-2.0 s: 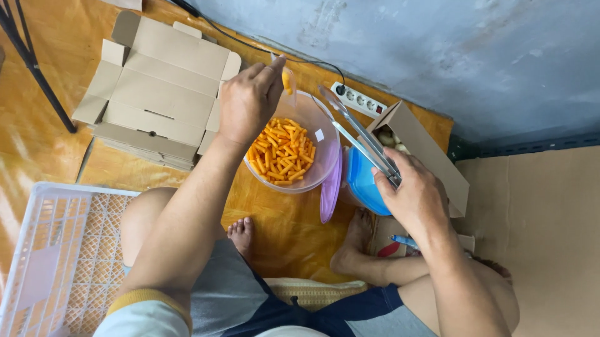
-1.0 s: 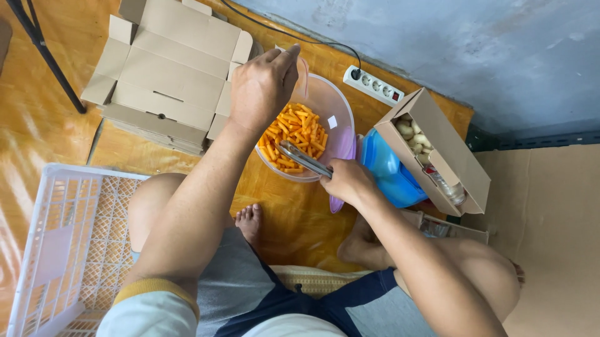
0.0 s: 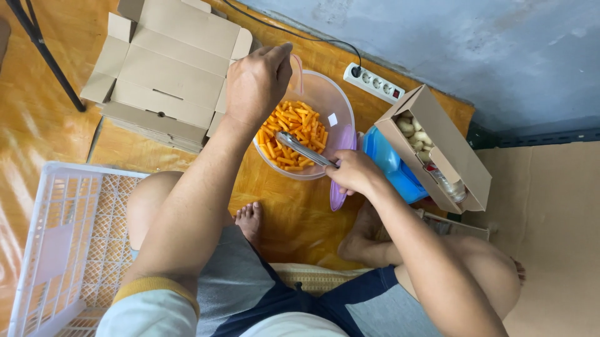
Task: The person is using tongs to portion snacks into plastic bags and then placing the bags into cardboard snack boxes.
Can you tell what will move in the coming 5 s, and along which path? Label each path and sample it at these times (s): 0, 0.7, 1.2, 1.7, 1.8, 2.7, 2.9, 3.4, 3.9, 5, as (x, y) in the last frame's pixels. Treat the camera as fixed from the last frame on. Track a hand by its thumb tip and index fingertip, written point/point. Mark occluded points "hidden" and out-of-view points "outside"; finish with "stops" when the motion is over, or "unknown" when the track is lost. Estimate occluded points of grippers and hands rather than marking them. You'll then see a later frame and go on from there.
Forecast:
metal tongs: (308, 153) (340, 143) (361, 140) (367, 148) (366, 147) (371, 148) (374, 149) (377, 153) (379, 153) (389, 141)
small clear plastic bag: (294, 75) (291, 77) (299, 88) (301, 101) (300, 103) (302, 109) (305, 110) (307, 114) (307, 116) (300, 98)
orange snack stick: hidden (302, 117) (306, 101) (303, 99) (302, 100) (305, 102) (309, 101) (311, 101) (314, 98) hidden
left hand: (279, 57)/(287, 50) (276, 58)/(282, 54) (280, 68)/(280, 81) (297, 83)/(302, 81) (298, 85)/(302, 82) (301, 87)/(306, 81) (304, 89)/(307, 83) (307, 92)/(311, 87) (306, 95)/(311, 90) (290, 75)/(296, 72)
right hand: (328, 167)/(328, 169) (364, 167)/(364, 162) (391, 174)/(384, 166) (382, 165)/(376, 165) (381, 164)/(374, 164) (388, 163)/(376, 175) (391, 161)/(379, 176) (395, 158)/(384, 175) (397, 156)/(386, 170) (410, 158)/(408, 175)

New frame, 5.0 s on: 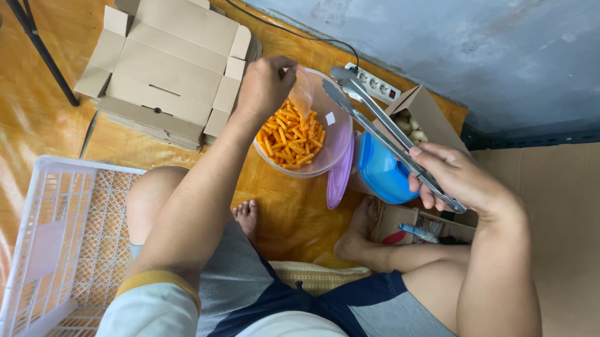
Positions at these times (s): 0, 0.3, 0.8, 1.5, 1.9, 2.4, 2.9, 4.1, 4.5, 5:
metal tongs: (390, 137) (348, 146) (313, 154) (347, 152) (400, 148) (409, 154) (372, 146) (341, 157) (317, 154) (342, 144)
small clear plastic bag: (301, 94) (298, 83) (299, 85) (293, 85) (315, 81) (310, 81) (312, 103) (304, 92) stops
orange snack stick: hidden hidden hidden (305, 126) (345, 100) (341, 91) (326, 101) hidden hidden hidden
left hand: (292, 70)/(298, 67) (287, 59)/(291, 55) (290, 62)/(293, 57) (283, 63)/(290, 59) (309, 68)/(318, 57) (304, 65)/(311, 55) (306, 84)/(314, 78) (294, 72)/(299, 69) (295, 74)/(298, 70) (292, 72)/(294, 70)
right hand: (410, 153)/(408, 170) (372, 168)/(375, 161) (324, 171)/(330, 155) (369, 170)/(377, 160) (419, 174)/(425, 162) (432, 189)/(438, 171) (395, 175)/(407, 166) (360, 177)/(369, 167) (342, 169)/(341, 166) (363, 166)/(366, 158)

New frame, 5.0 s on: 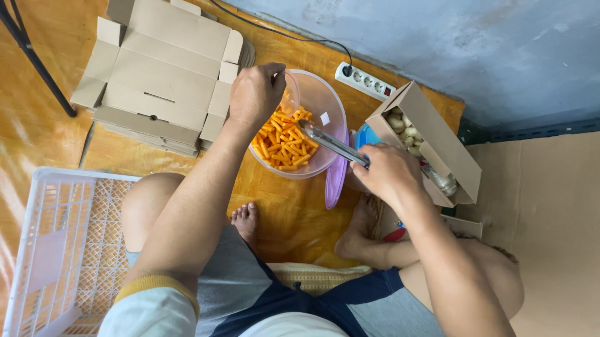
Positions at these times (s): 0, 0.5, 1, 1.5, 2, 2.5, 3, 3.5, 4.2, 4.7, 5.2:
metal tongs: (335, 144) (356, 114) (340, 110) (339, 113) (352, 114) (358, 117) (360, 124) (341, 152) (304, 144) (332, 152) (387, 155)
small clear plastic bag: (291, 93) (295, 91) (295, 95) (291, 93) (289, 83) (291, 88) (289, 89) (290, 84) (285, 85) (283, 82) (293, 89)
orange snack stick: hidden (304, 72) (291, 64) (287, 62) hidden hidden hidden hidden hidden hidden hidden
left hand: (281, 74)/(284, 72) (281, 71)/(289, 64) (288, 77)/(291, 70) (282, 72)/(286, 66) (278, 64)/(282, 57) (278, 69)/(285, 63) (269, 67)/(277, 64) (272, 64)/(279, 60) (268, 64)/(274, 61) (274, 60)/(279, 54) (285, 72)/(292, 67)
right hand: (356, 165)/(360, 157) (382, 156)/(387, 142) (361, 152)/(369, 136) (360, 155)/(370, 139) (371, 155)/(380, 139) (378, 154)/(387, 139) (379, 157)/(388, 146) (357, 173)/(365, 160) (329, 158)/(328, 155) (354, 171)/(359, 161) (414, 187)/(418, 168)

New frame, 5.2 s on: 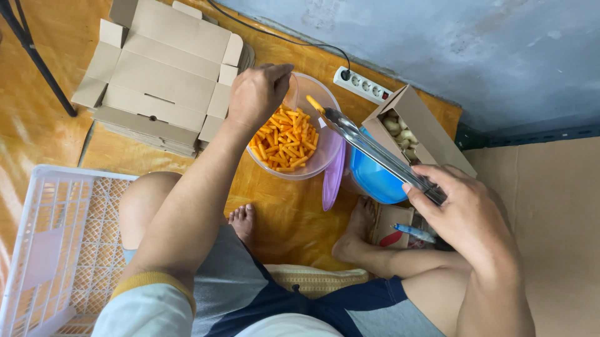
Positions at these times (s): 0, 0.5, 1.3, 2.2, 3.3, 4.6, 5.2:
metal tongs: (382, 155) (363, 158) (356, 155) (289, 152) (352, 130) (294, 159) (305, 153)
small clear plastic bag: (291, 91) (301, 110) (298, 87) (289, 91) (293, 95) (291, 88) (288, 88)
orange snack stick: (315, 104) (306, 116) hidden hidden hidden hidden hidden
left hand: (282, 74)/(290, 69) (291, 94)/(290, 100) (288, 74)/(294, 68) (280, 73)/(285, 67) (286, 74)/(287, 68) (281, 69)/(284, 65) (278, 69)/(281, 65)
right hand: (408, 188)/(413, 169) (390, 186)/(397, 167) (378, 180)/(387, 166) (305, 165)/(309, 164) (375, 163)/(382, 144) (311, 172)/(319, 172) (326, 167)/(331, 167)

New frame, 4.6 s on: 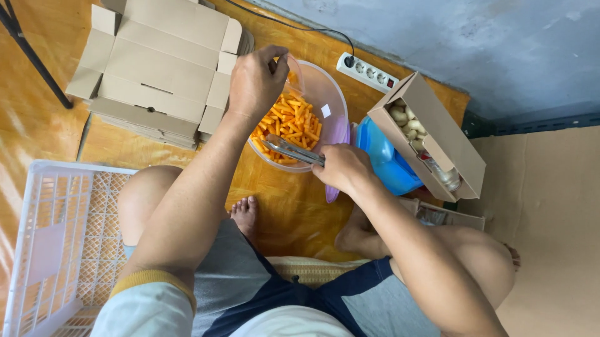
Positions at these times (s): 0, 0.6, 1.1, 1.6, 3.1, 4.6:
metal tongs: (296, 152) (308, 145) (300, 155) (299, 156) (353, 148) (368, 119)
small clear plastic bag: (293, 78) (290, 77) (290, 81) (290, 81) (289, 84) (296, 92)
left hand: (283, 57)/(286, 53) (280, 57)/(282, 52) (281, 61)/(283, 57) (282, 61)/(284, 57) (278, 63)/(282, 58) (284, 75)/(290, 70)
right hand: (315, 165)/(322, 164) (329, 160)/(335, 160) (322, 167)/(326, 165) (319, 171)/(326, 165) (388, 172)/(386, 163) (390, 152)/(399, 139)

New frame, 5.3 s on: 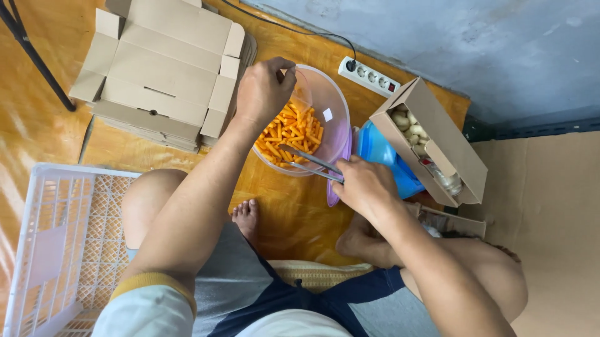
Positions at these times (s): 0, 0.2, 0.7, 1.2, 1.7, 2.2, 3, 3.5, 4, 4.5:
metal tongs: (314, 165) (308, 161) (332, 152) (364, 125) (363, 132) (367, 138) (369, 134) (374, 134) (354, 154) (303, 154)
small clear plastic bag: (301, 93) (299, 95) (292, 90) (296, 101) (296, 103) (307, 109) (304, 104) (306, 101) (301, 94) (299, 92)
orange snack stick: hidden hidden hidden (297, 79) (299, 85) (310, 90) (304, 84) (307, 94) hidden hidden
left hand: (290, 72)/(294, 69) (288, 73)/(292, 71) (278, 65)/(283, 70) (285, 74)/(289, 74) (291, 74)/(291, 71) (300, 92)/(301, 89) (291, 81)/(285, 95) (295, 76)/(294, 84) (286, 67)/(291, 69) (288, 70)/(290, 70)
right hand: (335, 183)/(338, 168) (326, 179)/(332, 167) (359, 169)/(359, 165) (389, 159)/(393, 139) (384, 162)/(390, 144) (385, 161)/(393, 146) (391, 165)/(397, 149) (396, 164)/(402, 148) (369, 171)/(375, 156) (341, 164)/(328, 156)

